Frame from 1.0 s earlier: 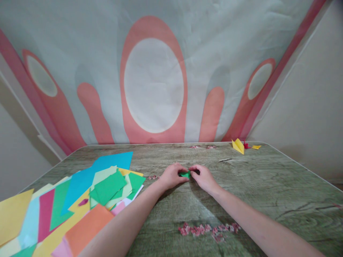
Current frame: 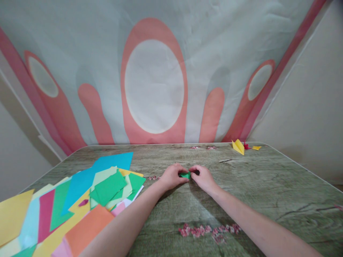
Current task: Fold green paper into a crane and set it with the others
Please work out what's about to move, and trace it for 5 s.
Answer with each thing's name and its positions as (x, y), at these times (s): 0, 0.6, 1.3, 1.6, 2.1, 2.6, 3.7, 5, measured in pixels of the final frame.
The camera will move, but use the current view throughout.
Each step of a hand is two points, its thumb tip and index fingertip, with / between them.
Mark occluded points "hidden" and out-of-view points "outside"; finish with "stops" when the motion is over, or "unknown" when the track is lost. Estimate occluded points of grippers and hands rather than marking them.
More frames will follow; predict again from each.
left hand: (188, 180)/(189, 174) (188, 179)/(188, 173) (188, 180)/(189, 173) (188, 180)/(191, 171) (184, 176)/(189, 172) (185, 176)/(185, 176) (183, 173)/(185, 172) (186, 176)/(185, 172)

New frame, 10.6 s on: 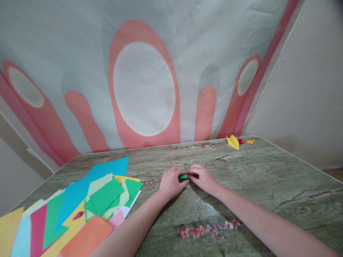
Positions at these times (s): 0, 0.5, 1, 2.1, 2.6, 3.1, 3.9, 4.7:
left hand: (187, 181)/(186, 176) (186, 181)/(186, 177) (186, 180)/(187, 176) (188, 181)/(187, 174) (187, 181)/(188, 175) (186, 181)/(187, 177) (194, 192)/(191, 180) (189, 198)/(188, 192)
right hand: (189, 177)/(186, 177) (188, 177)/(184, 179) (188, 179)/(185, 181) (192, 176)/(188, 175) (189, 177)/(190, 177) (189, 177)/(190, 178) (193, 175)/(187, 177) (196, 179)/(189, 179)

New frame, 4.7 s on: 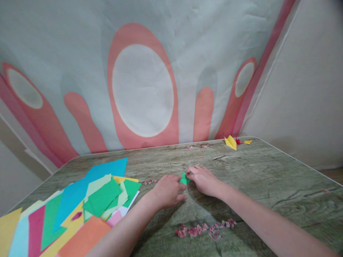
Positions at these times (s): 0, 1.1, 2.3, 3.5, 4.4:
left hand: (187, 198)/(186, 192) (181, 183)/(184, 181) (178, 177)/(177, 178) (183, 175)/(183, 178) (183, 177)/(183, 174)
right hand: (195, 180)/(187, 179) (190, 179)/(185, 175) (189, 175)/(187, 175) stops

